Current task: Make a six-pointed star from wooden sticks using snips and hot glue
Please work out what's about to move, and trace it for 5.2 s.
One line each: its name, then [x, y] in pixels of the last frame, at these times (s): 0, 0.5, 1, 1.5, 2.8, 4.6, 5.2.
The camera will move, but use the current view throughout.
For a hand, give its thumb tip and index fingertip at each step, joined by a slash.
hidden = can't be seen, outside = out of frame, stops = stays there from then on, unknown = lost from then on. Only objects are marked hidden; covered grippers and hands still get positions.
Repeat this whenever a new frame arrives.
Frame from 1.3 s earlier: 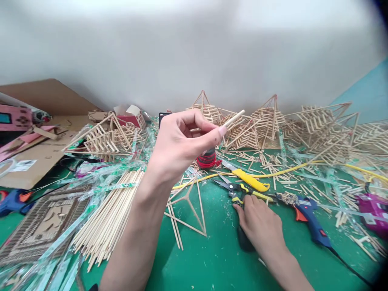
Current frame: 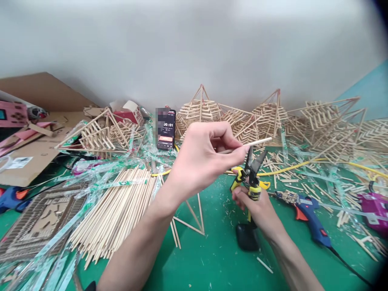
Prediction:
yellow and black snips: [250, 179] [261, 171] [252, 169] [251, 170] [233, 173] hidden [243, 179]
wooden stick: [251, 145] [259, 153] [251, 153] [245, 158] hidden hidden [203, 150]
left hand: [266, 153]/[240, 158] [260, 159]/[244, 168] [247, 158]/[236, 168] [238, 162]/[237, 169] [246, 146]/[235, 150] [283, 165]/[289, 173] [220, 148]/[219, 118]
right hand: [233, 189]/[234, 194] [234, 185]/[231, 164] [232, 183]/[227, 168] [237, 185]/[233, 177] [220, 186]/[222, 176] [254, 173]/[240, 168] [232, 187]/[243, 168]

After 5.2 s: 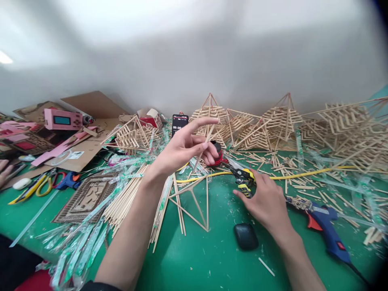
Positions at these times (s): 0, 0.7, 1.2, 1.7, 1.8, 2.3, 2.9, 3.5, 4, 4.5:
yellow and black snips: [244, 178] [233, 183] [232, 192] [232, 192] [232, 192] [232, 192] [232, 192] [232, 192] [232, 192] [239, 183]
wooden stick: [203, 147] [166, 163] hidden hidden hidden hidden hidden hidden hidden hidden
pair of wooden sticks: [179, 206] [179, 206] [176, 208] [169, 164] [159, 148] [201, 166] [222, 175] [242, 165] [235, 176] [212, 170]
left hand: [215, 145]/[218, 122] [171, 159]/[173, 151] [172, 186]/[177, 189] [156, 161]/[158, 166] [156, 150]/[158, 155] [185, 167]/[187, 169] [203, 169]/[201, 172] [252, 180]/[244, 178] [237, 185]/[238, 180] [224, 177]/[229, 179]
right hand: [236, 187]/[249, 170] [233, 189]/[242, 175] [233, 193]/[229, 191] [204, 217]/[205, 225] [203, 216]/[200, 221] [198, 215]/[195, 213] [239, 179]/[240, 175] [240, 187]/[236, 184] [244, 191]/[245, 194] [247, 190]/[249, 194]

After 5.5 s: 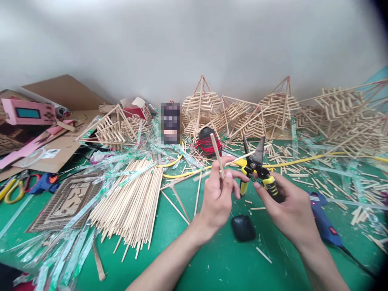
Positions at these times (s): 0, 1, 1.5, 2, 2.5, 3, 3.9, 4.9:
yellow and black snips: [256, 170] [294, 196] [277, 189] [275, 189] [250, 191] [249, 191] [251, 193] [258, 191]
black earbud case: [243, 228] [243, 228] [243, 228] [243, 228] [243, 228] [243, 228] [242, 230] [146, 134]
pair of wooden sticks: [218, 159] [246, 167] [233, 173] [237, 171] [242, 178] [244, 177] [238, 177] [242, 175]
left hand: [233, 169]/[233, 155] [254, 177]/[258, 171] [239, 173]/[245, 178] [236, 180]/[241, 171] [234, 187]/[244, 169] [234, 186]/[246, 173] [230, 217]/[234, 209] [157, 137]/[152, 126]
right hand: [254, 183]/[253, 177] [276, 209]/[270, 188] [256, 197]/[258, 175] [284, 212]/[281, 173] [277, 214]/[263, 172] [282, 202]/[271, 178] stops

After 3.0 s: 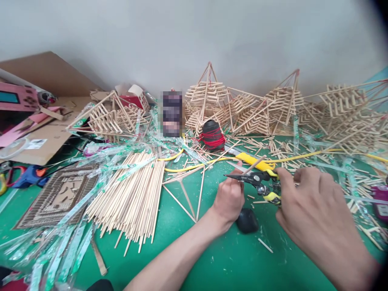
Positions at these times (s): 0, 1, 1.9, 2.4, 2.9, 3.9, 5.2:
yellow and black snips: [264, 186] [261, 185] [260, 183] [260, 182] [262, 185] [262, 181] [254, 172]
black earbud case: [247, 221] [248, 223] [146, 125] [150, 137] stops
left hand: [238, 181]/[250, 168] [235, 210]/[239, 203] [157, 129]/[153, 117] [222, 201]/[224, 193] [235, 186]/[246, 183] [236, 184]/[243, 181] [231, 171]/[237, 158]
right hand: [285, 196]/[276, 173] [283, 195]/[273, 172] [283, 195]/[273, 172] [281, 194]/[269, 171] [284, 198]/[276, 172] [283, 194]/[275, 175] [247, 184]/[245, 182]

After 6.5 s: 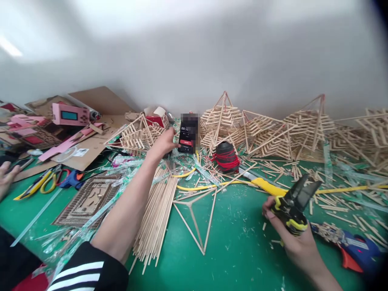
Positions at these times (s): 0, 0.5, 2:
yellow and black snips: [291, 211] [307, 212] [313, 218]
pair of wooden sticks: [169, 125] [177, 139] [180, 135]
left hand: [180, 144]/[177, 134] [181, 145]/[179, 140] [187, 136]/[184, 133]
right hand: [267, 211]/[266, 205] [275, 212]/[273, 207] [280, 213]/[278, 209]

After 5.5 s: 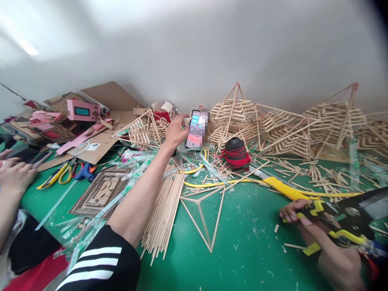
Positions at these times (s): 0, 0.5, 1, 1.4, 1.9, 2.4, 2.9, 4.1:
yellow and black snips: hidden [338, 222] [343, 220] [342, 222] [334, 232] [304, 210] [275, 224] [295, 253]
pair of wooden sticks: [186, 122] [180, 119] [236, 119] [266, 209] [260, 209] [257, 205] [259, 248] [263, 174]
left hand: [189, 127]/[190, 117] [184, 122]/[185, 121] [274, 138]/[263, 115] [286, 207]/[286, 210] [275, 209]/[276, 207] [266, 209]/[269, 209] [280, 267]/[278, 259] [280, 185]/[282, 183]

